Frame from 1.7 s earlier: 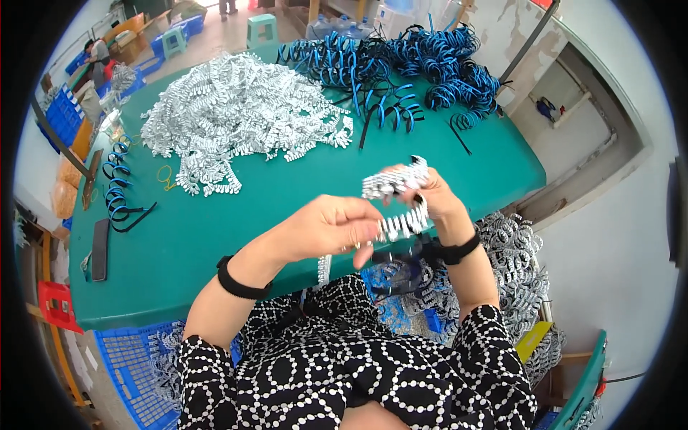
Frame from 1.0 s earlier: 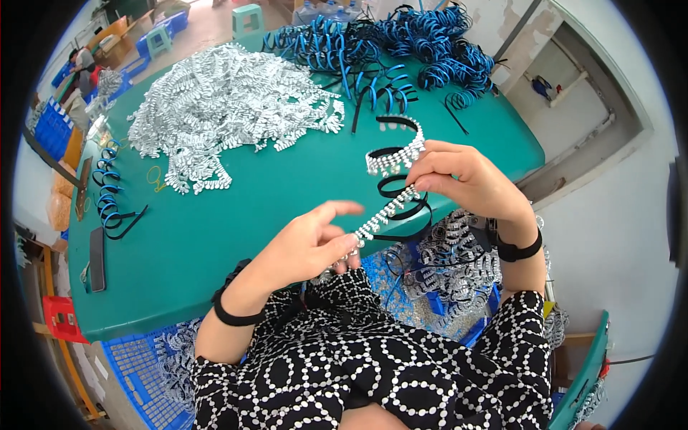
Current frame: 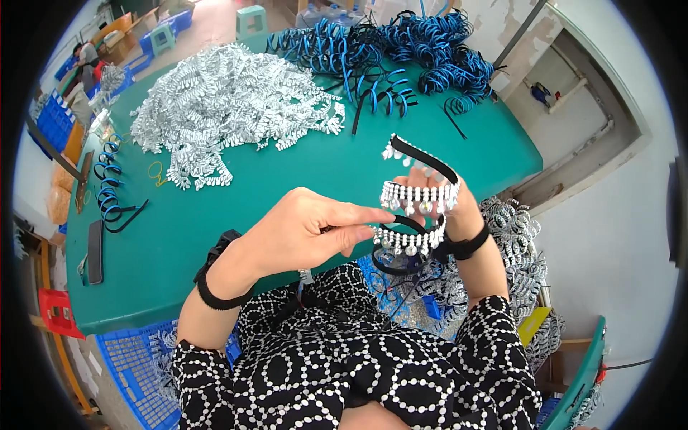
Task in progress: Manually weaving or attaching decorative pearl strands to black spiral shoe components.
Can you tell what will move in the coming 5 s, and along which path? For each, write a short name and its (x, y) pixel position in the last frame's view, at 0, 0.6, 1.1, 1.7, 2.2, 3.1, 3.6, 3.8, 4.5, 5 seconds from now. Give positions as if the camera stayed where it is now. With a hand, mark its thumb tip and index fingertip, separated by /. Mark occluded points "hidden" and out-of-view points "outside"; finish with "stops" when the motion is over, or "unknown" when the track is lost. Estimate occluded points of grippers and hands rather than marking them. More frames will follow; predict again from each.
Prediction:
black spiral strap: (414, 220) (352, 192) (358, 197) (361, 193) (373, 199) (374, 200) (381, 188) (385, 190) (348, 149) (313, 160)
white pearl strand: (409, 236) (349, 197) (349, 214) (354, 219) (371, 222) (375, 216) (380, 203) (383, 201) (343, 150) (313, 175)
left hand: (367, 234)/(383, 218) (338, 209)/(341, 207) (317, 221)/(322, 216) (310, 231)/(310, 229) (323, 224)/(326, 217) (327, 213)/(336, 202) (347, 203)/(351, 196) (353, 202)/(358, 199) (348, 177)/(347, 187) (294, 195)/(296, 200)
right hand: (437, 209)/(421, 208) (401, 174)/(385, 166) (382, 214)/(378, 208) (385, 218)/(380, 209) (399, 226)/(390, 216) (402, 226)/(392, 217) (412, 197)/(397, 201) (411, 196)/(397, 204) (405, 142)/(388, 137) (344, 164)/(335, 172)

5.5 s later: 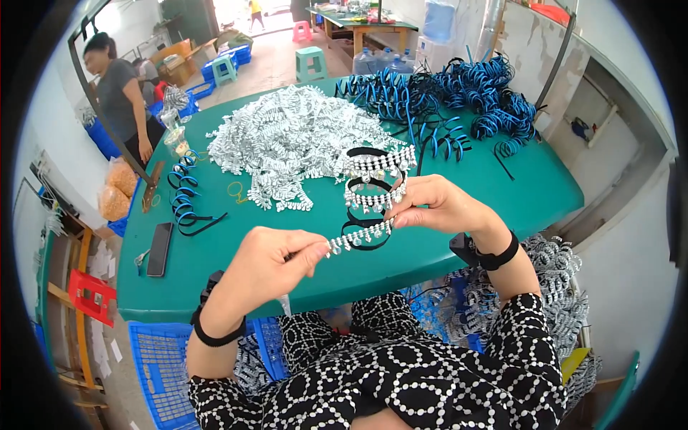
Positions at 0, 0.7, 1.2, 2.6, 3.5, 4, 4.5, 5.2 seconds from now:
black spiral strap: (374, 202) (371, 224) (371, 221) (355, 177) (367, 202) (364, 186) (371, 200) (335, 189)
white pearl strand: (371, 220) (370, 234) (372, 226) (355, 196) (366, 225) (357, 194) (363, 215) (339, 195)
left hand: (323, 250)/(327, 250) (330, 245)/(340, 229) (332, 243)/(342, 230) (310, 261)/(317, 255) (312, 246)/(317, 241) (300, 240)/(304, 233) (300, 259)/(305, 251) (330, 237)/(341, 232)
right hand: (397, 227)/(389, 219) (402, 247)/(393, 242) (399, 235)/(391, 234) (382, 206)/(376, 204) (391, 235)/(388, 232) (389, 202)/(380, 207) (393, 226)/(387, 225) (361, 195)/(352, 194)

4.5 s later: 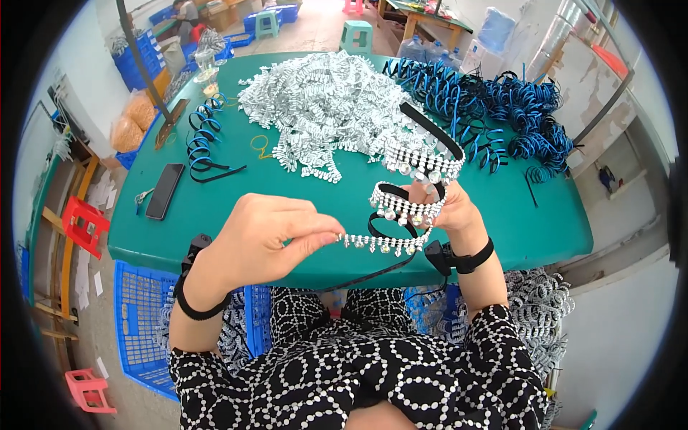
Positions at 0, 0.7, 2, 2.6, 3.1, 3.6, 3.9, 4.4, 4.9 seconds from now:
black spiral strap: (414, 191) (380, 170) (382, 198) (385, 213) (393, 210) (354, 183) (360, 173) (386, 183) (407, 193)
white pearl strand: (406, 206) (383, 177) (377, 204) (381, 225) (388, 216) (354, 181) (359, 182) (381, 201) (397, 206)
left hand: (330, 238)/(338, 231) (367, 221)/(377, 218) (313, 246)/(311, 244) (319, 234)/(319, 229) (338, 244)/(344, 233) (350, 211)/(351, 222) (355, 217)/(352, 221) (323, 244)/(332, 228) (318, 236)/(315, 234)
right hand: (430, 225)/(424, 222) (403, 183)/(393, 180) (398, 241)/(394, 231) (401, 258)/(391, 252) (402, 261)/(392, 256) (402, 203)/(386, 189) (371, 220)/(360, 207) (390, 238)/(383, 230) (398, 249)/(389, 241)

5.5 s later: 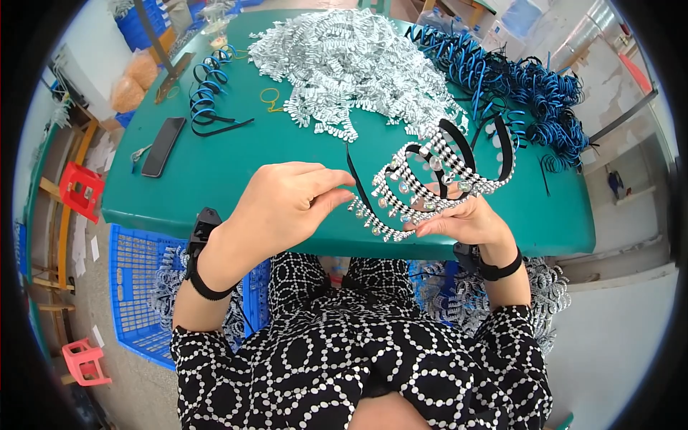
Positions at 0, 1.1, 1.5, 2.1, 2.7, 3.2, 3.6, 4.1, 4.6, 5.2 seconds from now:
black spiral strap: (432, 177) (391, 110) (304, 62) (284, 64) (263, 57) (302, 61) (307, 69) (302, 77) (299, 83) (305, 79)
white pearl strand: (419, 188) (396, 116) (307, 49) (286, 56) (260, 53) (302, 58) (300, 64) (301, 73) (300, 76) (308, 75)
left hand: (344, 195)/(347, 184) (389, 223)/(394, 221) (344, 54)/(367, 60) (316, 59)/(336, 51) (324, 57)/(343, 54) (352, 50)/(363, 52) (361, 62)/(370, 65) (364, 73)/(370, 76) (360, 76)/(369, 83) (369, 82)/(377, 91)
right hand: (423, 233)/(414, 230) (445, 148)/(429, 152) (403, 58)/(387, 58) (345, 122)/(326, 86) (344, 110)/(333, 108) (380, 97)/(377, 100) (381, 106)/(381, 112) (376, 117)/(378, 120) (370, 123)/(374, 126) (379, 121)/(371, 127)

